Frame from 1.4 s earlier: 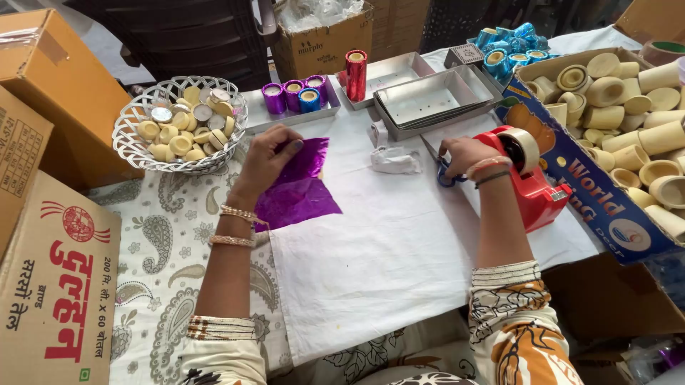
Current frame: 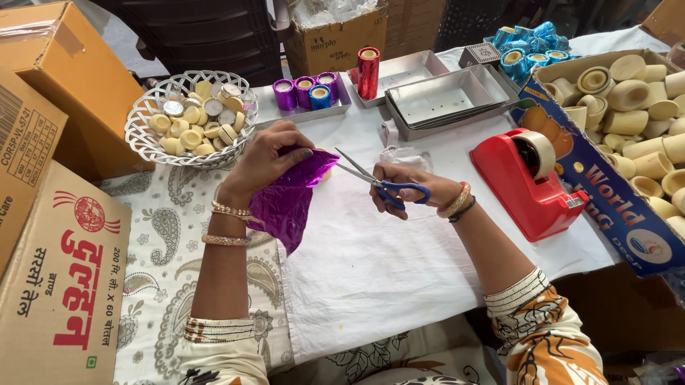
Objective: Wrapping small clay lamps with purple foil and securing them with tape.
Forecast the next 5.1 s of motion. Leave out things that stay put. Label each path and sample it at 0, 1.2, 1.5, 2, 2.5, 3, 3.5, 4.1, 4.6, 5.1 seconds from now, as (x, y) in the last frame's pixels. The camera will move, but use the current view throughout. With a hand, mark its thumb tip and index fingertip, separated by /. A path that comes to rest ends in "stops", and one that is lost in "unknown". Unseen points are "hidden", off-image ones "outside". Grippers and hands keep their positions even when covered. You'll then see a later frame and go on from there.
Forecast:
purple foil sheet: (289, 198) (299, 208) (303, 196) (312, 194) (314, 210) (327, 191) (330, 200) (334, 207) (336, 208) (323, 212)
left hand: (312, 156)/(311, 150) (325, 179)/(327, 166) (326, 178)/(327, 166) (331, 182)/(329, 172) (337, 184)/(336, 173) (337, 182)/(343, 155) (338, 183)/(350, 154) (346, 189)/(354, 155) (351, 191)/(359, 153) (327, 183)/(329, 170)
right hand: (404, 194)/(379, 192) (395, 208)/(377, 196) (388, 213)/(375, 195) (391, 219)/(379, 200) (388, 213)/(378, 198) (385, 207)/(379, 194) (389, 213)/(382, 198) (388, 219)/(383, 196) stops

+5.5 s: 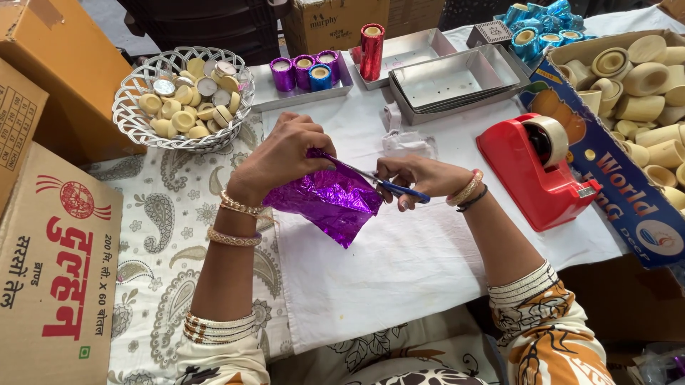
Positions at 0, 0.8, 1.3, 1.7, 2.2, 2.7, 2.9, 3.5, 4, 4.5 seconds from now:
purple foil sheet: (332, 201) (344, 191) (343, 194) (343, 187) (355, 194) (363, 198) (365, 201) (371, 203) (371, 201) (368, 170)
blue-handled scissors: (386, 184) (385, 186) (387, 184) (392, 186) (392, 186) (389, 186) (387, 185) (389, 186) (402, 176) (459, 164)
narrow purple foil offcut: hidden hidden hidden (372, 156) (352, 148) (375, 157) (366, 156) (375, 157) (365, 167) hidden
left hand: (334, 172)/(332, 161) (342, 176)/(337, 166) (343, 179)/(348, 156) (333, 162)/(340, 108) (341, 171)/(351, 110) (345, 176)/(361, 119) (350, 179)/(367, 123) (355, 182)/(372, 121) (357, 183)/(368, 106) (342, 154)/(349, 144)
right hand: (398, 211)/(390, 187) (391, 212)/(391, 187) (395, 205)/(388, 188) (404, 208)/(393, 188) (397, 209)/(392, 188) (395, 211)/(383, 189) (393, 212)/(386, 188) (394, 212)/(392, 187) (403, 201)/(395, 180) (447, 183)/(457, 151)

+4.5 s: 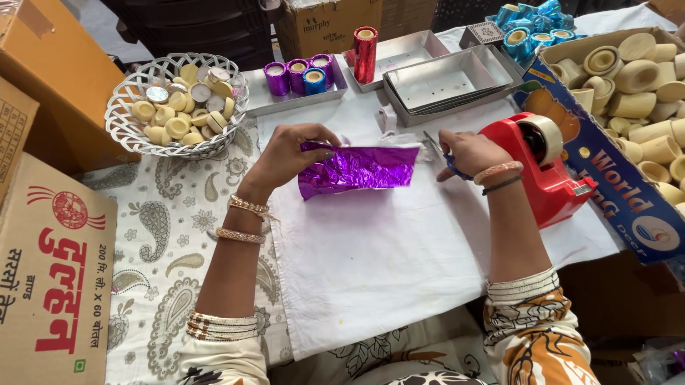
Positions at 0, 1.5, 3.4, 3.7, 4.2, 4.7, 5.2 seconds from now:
purple foil sheet: (359, 169) (323, 134) (327, 147) (327, 143) (327, 152) (298, 139) (290, 142)
blue-handled scissors: (448, 160) (450, 182) stops
left hand: (332, 154)/(338, 143) (122, 86)/(118, 81) outside outside (304, 140)/(274, 110) (261, 117)/(256, 117) (237, 99)/(231, 109)
right hand: (438, 180)/(447, 148) (354, 120)/(359, 113) (353, 121)/(354, 114) (354, 119)/(355, 112) (349, 122)/(350, 117) (356, 122)/(356, 119) (315, 174)/(312, 152)

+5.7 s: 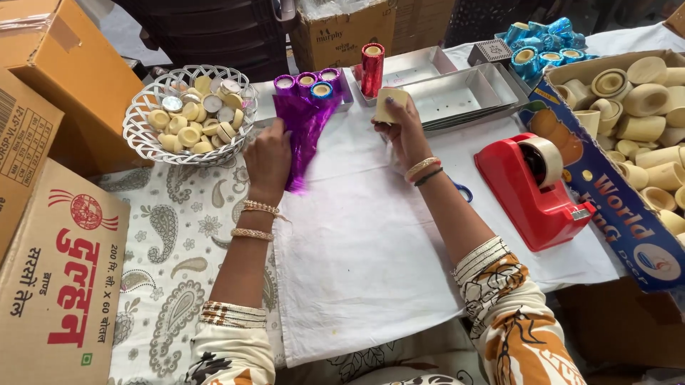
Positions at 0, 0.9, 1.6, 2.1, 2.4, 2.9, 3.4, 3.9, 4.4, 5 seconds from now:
purple foil sheet: (304, 130) (320, 167) (311, 165) (309, 131) (310, 133) (333, 162) (334, 191) (338, 190) (340, 185) (337, 194)
small cream cylindrical lamp: (391, 105) hidden (381, 153) (381, 153) (381, 153) (381, 153) (381, 153) (381, 153) (379, 122) (337, 175)
left hand: (290, 132)/(282, 131) (287, 144)/(282, 134) (282, 152)/(282, 143) (281, 131)/(287, 121) (286, 125)/(294, 115) (317, 132)/(313, 137) (298, 147)/(289, 141) (335, 208)/(339, 170) (337, 203)/(341, 163) (330, 203)/(331, 151)
right hand: (390, 101)/(387, 92) (348, 181)/(337, 141) (334, 203)/(322, 170) (320, 205)/(309, 145) (339, 142)/(338, 122) (355, 136)/(354, 126) (345, 149)/(342, 140) (369, 142)/(370, 126) (367, 144)/(377, 110) (342, 192)/(330, 160)

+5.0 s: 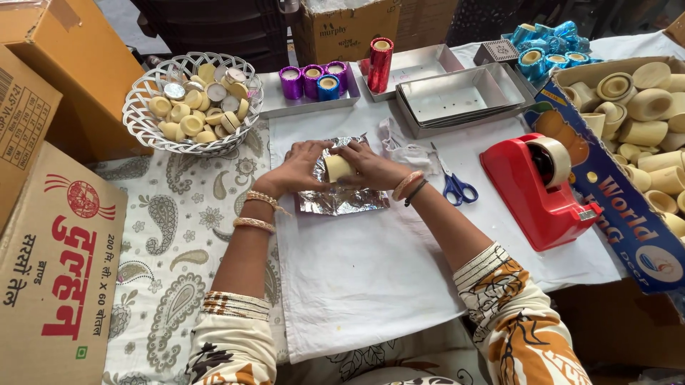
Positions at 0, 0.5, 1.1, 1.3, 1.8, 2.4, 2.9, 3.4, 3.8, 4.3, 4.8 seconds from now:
purple foil sheet: (340, 185) (340, 185) (340, 185) (340, 185) (331, 181) (330, 167) (333, 166) (335, 164) stops
left hand: (329, 196)/(331, 144) (329, 182)/(324, 156) (327, 178)/(322, 160) (327, 178)/(323, 160) (328, 177)/(321, 159) (333, 170)/(324, 158) (328, 164)/(322, 161) stops
right hand: (341, 185)/(330, 152) (337, 177)/(341, 154) (336, 177)/(339, 156) (336, 179)/(337, 155) (346, 219)/(332, 193) (342, 167)/(345, 159) (346, 167)/(349, 158) (348, 158)/(352, 149) (356, 156)/(358, 149) (359, 144)/(360, 138) (371, 148)/(371, 143)

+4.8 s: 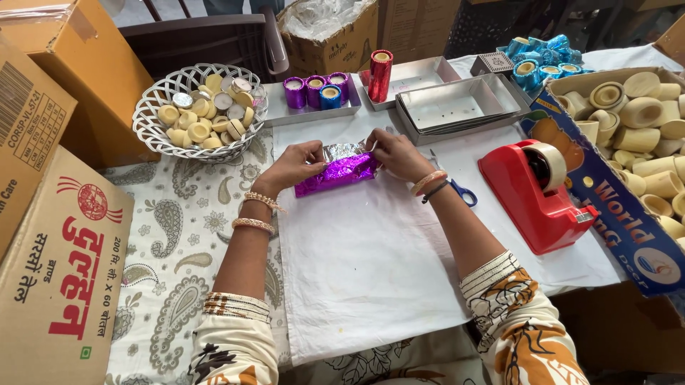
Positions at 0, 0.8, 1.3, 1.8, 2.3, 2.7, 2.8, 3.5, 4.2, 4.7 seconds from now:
left hand: (325, 165)/(317, 165) (325, 165)/(318, 163) (322, 165)/(318, 162) (320, 151)/(317, 147) (329, 174)/(329, 166) (326, 174)/(328, 167) (325, 175)/(326, 168) (324, 173)/(325, 165) (316, 175)/(314, 172) (318, 176)/(319, 167)
right hand: (369, 153)/(368, 149) (343, 156)/(343, 149) (337, 176)/(334, 167) (333, 175)/(333, 151) (334, 172)/(332, 149) (337, 161)/(337, 149) (345, 145)/(345, 138) (575, 182)/(584, 178) (590, 198)/(596, 199) (579, 197)/(584, 198)

